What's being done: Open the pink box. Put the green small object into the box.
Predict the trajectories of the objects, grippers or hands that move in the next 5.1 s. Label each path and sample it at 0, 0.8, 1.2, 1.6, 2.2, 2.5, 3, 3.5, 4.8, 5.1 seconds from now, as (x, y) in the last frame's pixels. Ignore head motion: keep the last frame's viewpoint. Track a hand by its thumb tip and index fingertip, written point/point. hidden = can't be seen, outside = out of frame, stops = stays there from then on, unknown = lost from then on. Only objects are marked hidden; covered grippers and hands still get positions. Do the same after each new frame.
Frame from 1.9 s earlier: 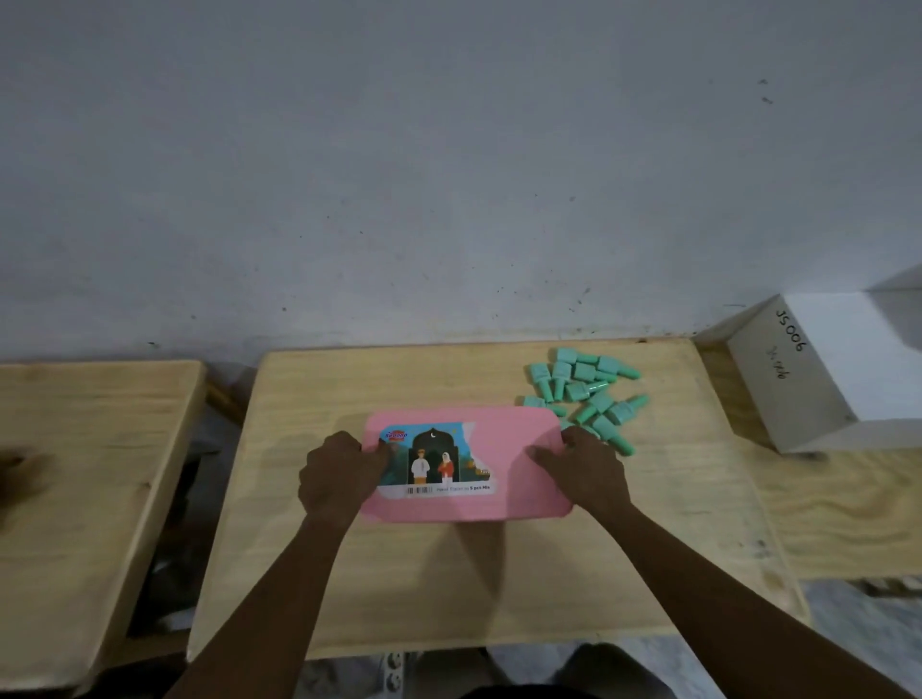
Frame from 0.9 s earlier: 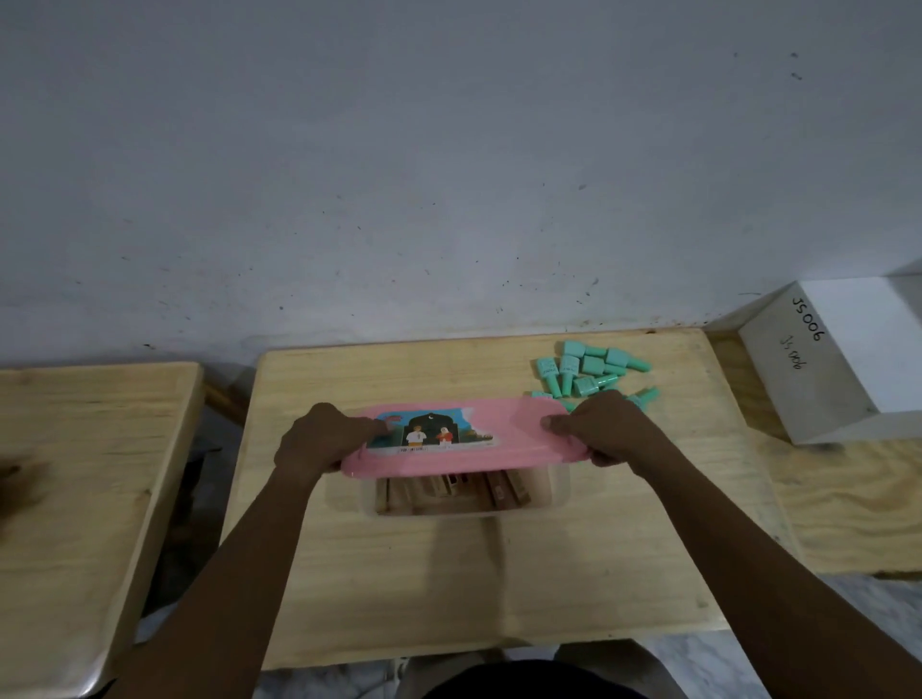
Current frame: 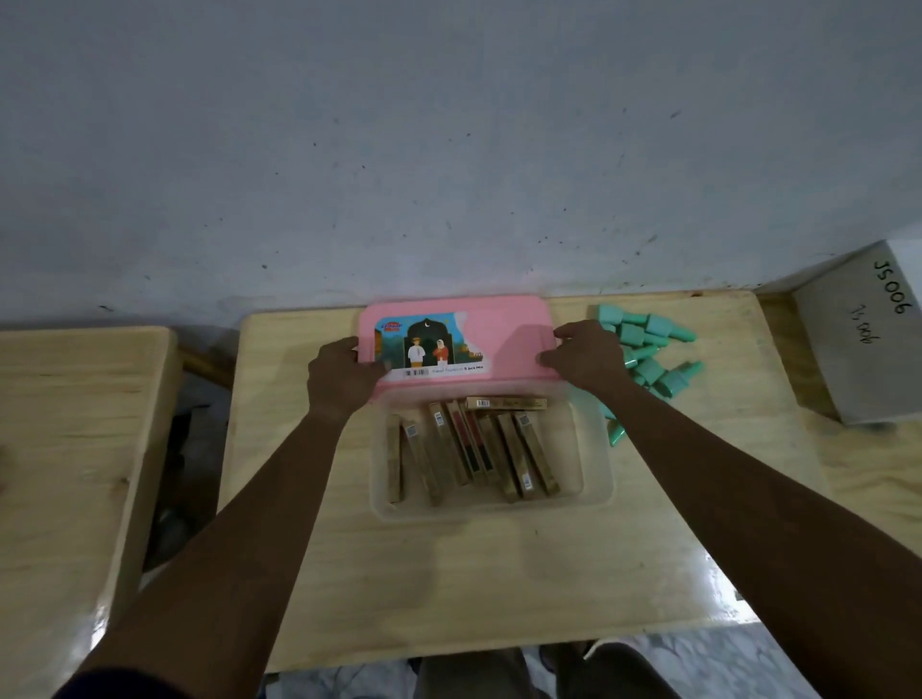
clear plastic box: (491, 453) (503, 472) (512, 486) stops
small green bottle: hidden (584, 379) (584, 379) (584, 379) (593, 374) (598, 372) (598, 367) (583, 426) (585, 439) (569, 433)
small green bottle: hidden hidden hidden hidden hidden hidden (664, 393) (653, 426) (609, 436) (608, 439)
wooden stick with red stripe: (464, 440) (481, 470) (487, 482) hidden hidden hidden (493, 483) stops
left hand: (390, 364)/(374, 349) (412, 455)/(400, 406) (461, 474)/(423, 426) (591, 425)/(583, 412) (597, 380)/(611, 371) (591, 382)/(609, 366) (595, 372)/(601, 353) (572, 432)/(582, 408) (580, 449)/(586, 435) (562, 434)/(566, 423)
right hand: (535, 357)/(556, 334) (610, 422)/(598, 407) (612, 432)/(604, 430) (628, 417)/(626, 415) (590, 411)/(592, 390) (611, 415)/(605, 398) (674, 396)/(676, 379) (668, 424)/(666, 404) (623, 431)/(617, 426) (629, 432)/(617, 427)

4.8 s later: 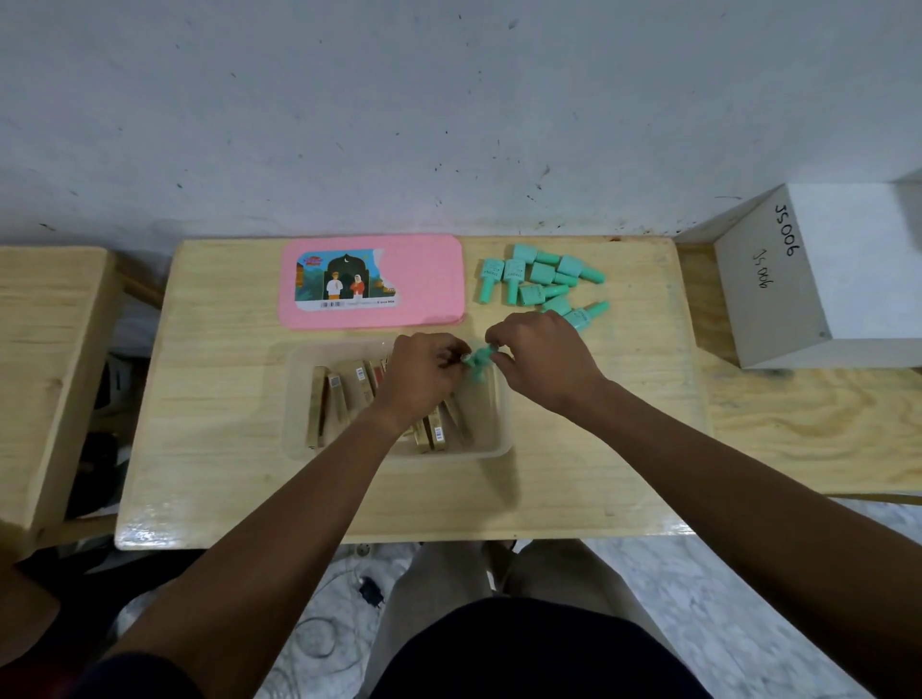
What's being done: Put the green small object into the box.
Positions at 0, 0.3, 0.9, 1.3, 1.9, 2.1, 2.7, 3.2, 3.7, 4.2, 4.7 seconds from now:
small green bottle: hidden hidden hidden hidden (538, 352) (537, 352) (536, 348) (460, 360) stops
small green bottle: hidden hidden hidden hidden (563, 339) (566, 339) (596, 332) (506, 362) (483, 360) stops
left hand: (461, 367)/(469, 355) (446, 353)/(452, 344) (461, 354)/(461, 346) (462, 355)/(462, 344) (530, 354)/(528, 335) (529, 362)/(521, 353) (544, 345)/(539, 332) (459, 364)/(456, 343) (455, 363)/(463, 349) (462, 369)/(468, 352) (466, 372)/(467, 349)
right hand: (496, 349)/(496, 346) (502, 351)/(497, 348) (497, 347)/(495, 341) (499, 356)/(497, 345) (570, 358)/(568, 339) (571, 354)/(575, 337) (613, 335)/(612, 326) (519, 349)/(525, 350) (495, 351)/(491, 345) (487, 359)/(497, 350) (493, 362)/(498, 348)

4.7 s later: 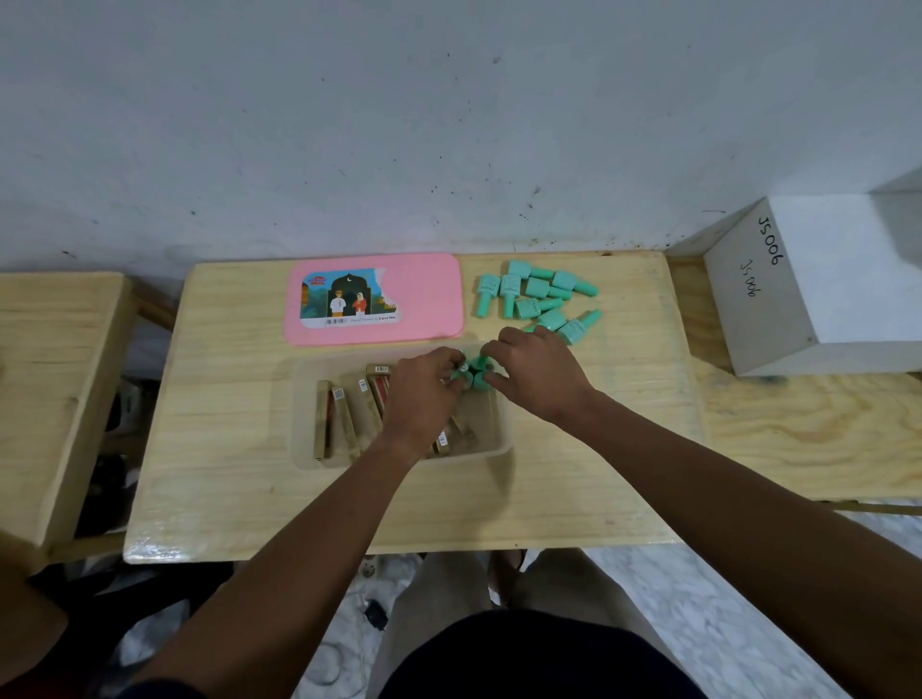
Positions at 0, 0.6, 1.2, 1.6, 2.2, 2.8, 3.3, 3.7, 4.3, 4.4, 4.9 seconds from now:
small green bottle: (550, 320) (553, 320) (548, 326) (533, 339) (458, 383) (467, 385) stops
small green bottle: (578, 327) (577, 330) (579, 340) (577, 338) (492, 382) (485, 388) stops
small green bottle: (534, 307) (534, 307) (534, 307) (534, 307) (534, 307) (534, 307) (534, 307) (534, 307) (532, 307) (532, 308) (553, 324)
left hand: (464, 382)/(464, 360) (549, 329)/(545, 311) (534, 329)/(528, 319) (528, 316)/(521, 315) (451, 370)/(438, 382) (461, 386)/(452, 393) (461, 391)/(465, 378) (485, 347)/(479, 329) (511, 306)/(496, 303) stops
right hand: (490, 372)/(495, 359) (596, 334)/(588, 319) (607, 334)/(596, 324) (597, 335)/(598, 320) (508, 384)/(496, 372) (493, 384)/(479, 371) (494, 388)/(484, 374) (526, 342)/(524, 331) (550, 311)/(544, 292) (551, 313)/(546, 296) (570, 323)/(566, 312)

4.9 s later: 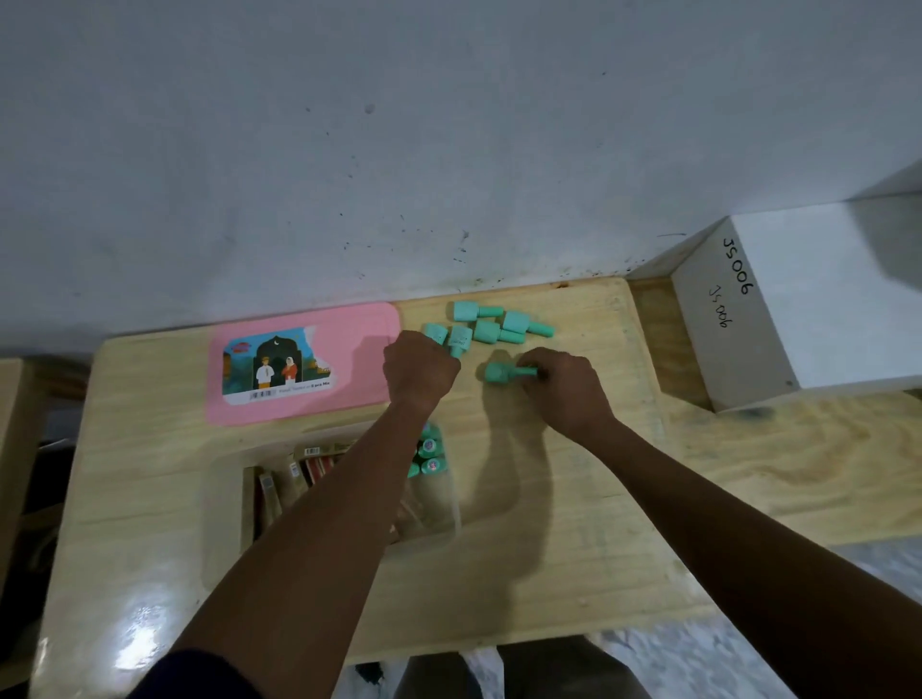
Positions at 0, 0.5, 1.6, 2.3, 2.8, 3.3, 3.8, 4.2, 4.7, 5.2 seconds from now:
small green bottle: (435, 336) (400, 397) (409, 483) stops
small green bottle: (506, 373) (473, 415) (428, 490) (428, 485) stops
small green bottle: (460, 340) (460, 340) (460, 340) (460, 340) (460, 340) (432, 339) (430, 349) (403, 386) (400, 498) (406, 511)
small green bottle: (493, 333) (493, 333) (493, 333) (493, 333) (493, 333) (492, 332) (491, 343) (496, 391) (454, 501) (429, 510)
left hand: (458, 363)/(442, 355) (365, 410)/(357, 395) (390, 502)/(396, 502) (394, 503)/(409, 479) (418, 454)/(415, 423) (426, 362)/(412, 343) (418, 353)/(416, 341) (376, 391)/(368, 372) (376, 511)/(386, 481) (381, 526)/(401, 501)
right hand: (523, 376)/(518, 361) (488, 414)/(484, 395) (438, 497)/(428, 478) (442, 496)/(439, 479) (449, 447)/(455, 422) (508, 338)/(513, 325) (506, 348)/(501, 343) (510, 384)/(512, 382) (458, 504)/(474, 491) (433, 513)/(437, 503)

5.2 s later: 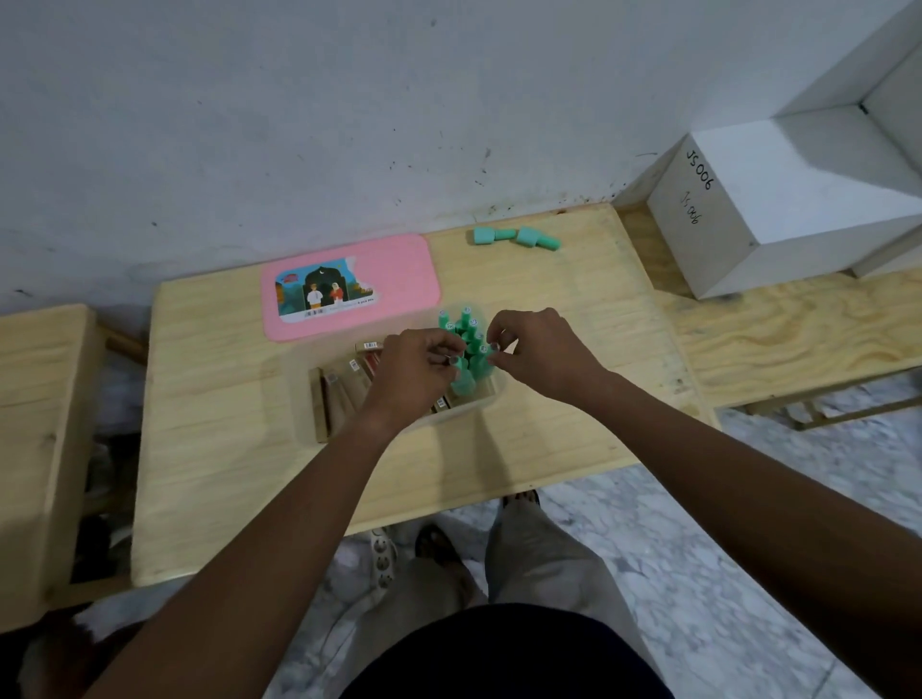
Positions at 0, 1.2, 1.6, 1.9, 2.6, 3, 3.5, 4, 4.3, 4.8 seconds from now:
small green bottle: (491, 235) (491, 235) (509, 234) (502, 243) (477, 236) (434, 329) (458, 372) (466, 379) (468, 384) (471, 388)
small green bottle: (536, 238) (536, 238) (530, 238) (529, 243) (540, 248) (491, 305) (487, 370) (483, 380) stops
left hand: (449, 372)/(463, 349) (487, 333)/(484, 307) (514, 236)/(515, 225) (501, 232)/(505, 224) (487, 231)/(491, 214) (433, 316)/(437, 300) (453, 376)/(457, 353) (461, 391)/(470, 371) (462, 395)/(469, 378) (374, 384)/(380, 372)
right hand: (491, 357)/(493, 347) (502, 313)/(514, 304) (546, 245)/(543, 236) (546, 240)/(544, 224) (567, 230)/(559, 233) (511, 286)/(508, 286) (493, 365)/(491, 355) (489, 371)/(485, 364) (493, 378)/(494, 374) (443, 362)/(442, 361)

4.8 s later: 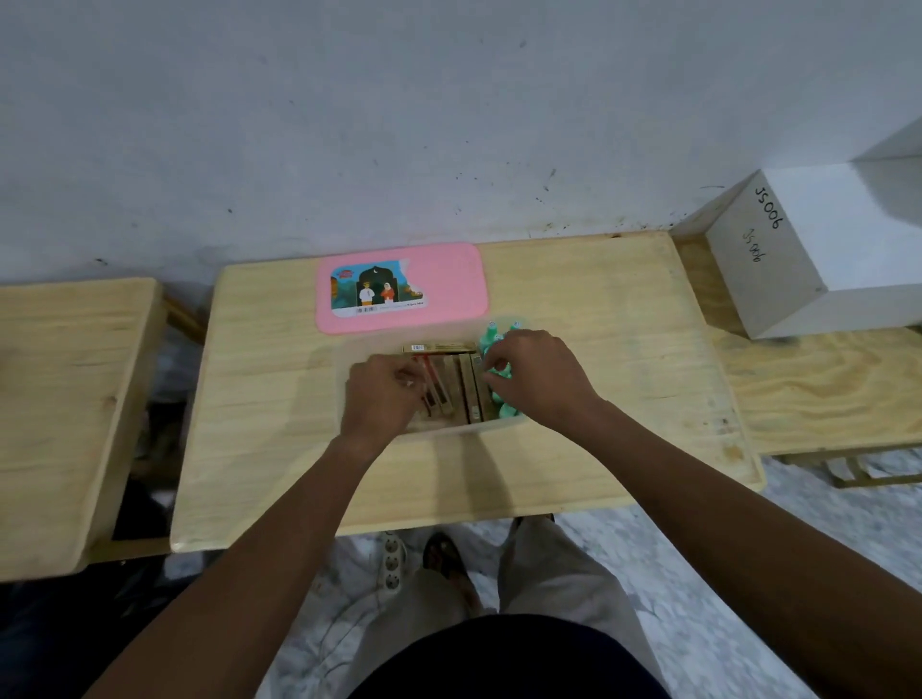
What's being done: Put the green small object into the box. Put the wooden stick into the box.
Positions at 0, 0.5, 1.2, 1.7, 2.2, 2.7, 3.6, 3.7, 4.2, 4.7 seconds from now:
wooden stick with red stripe: (436, 385) hidden hidden (385, 371) (392, 382) (393, 382) (399, 382) (398, 381) (402, 380) (372, 384)
left hand: (419, 387)/(426, 376) (376, 392)/(372, 387) (346, 391)/(349, 392) (349, 393)/(343, 391) (349, 396)/(344, 388) (357, 400)/(350, 388) (364, 389)/(378, 389) (365, 392)/(376, 393) (364, 395)/(369, 402) (341, 412)/(346, 407)
right hand: (490, 374)/(489, 372) (419, 367)/(415, 365) (394, 403)/(406, 388) (401, 389)/(407, 397) (402, 405)/(420, 413) (409, 404)/(419, 401) (418, 403)/(423, 407) (419, 403)/(424, 405) (416, 404)/(418, 404) (405, 393)/(399, 393)

